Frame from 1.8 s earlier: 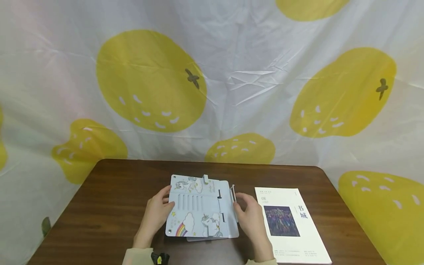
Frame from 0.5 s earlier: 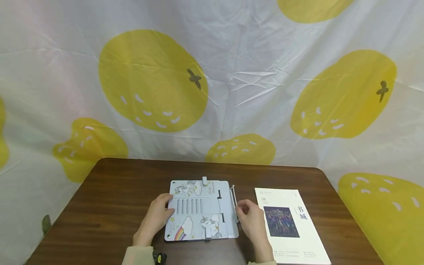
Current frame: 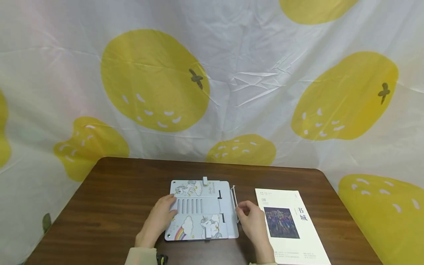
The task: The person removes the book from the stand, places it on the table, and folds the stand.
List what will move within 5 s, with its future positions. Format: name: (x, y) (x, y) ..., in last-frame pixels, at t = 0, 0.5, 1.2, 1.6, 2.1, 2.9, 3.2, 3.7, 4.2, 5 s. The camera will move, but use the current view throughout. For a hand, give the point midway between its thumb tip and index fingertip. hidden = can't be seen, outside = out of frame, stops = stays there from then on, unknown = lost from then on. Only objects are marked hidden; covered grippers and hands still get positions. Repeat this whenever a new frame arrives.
right hand: (238, 204) (239, 208) (238, 209) (235, 209) (235, 209) (231, 212) (229, 213) (230, 214) (228, 217) (229, 218)

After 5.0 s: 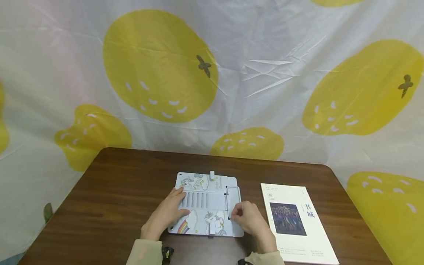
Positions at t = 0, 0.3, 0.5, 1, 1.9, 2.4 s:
right hand: (234, 213) (234, 213) (234, 209) (236, 201) (216, 185) (210, 179)

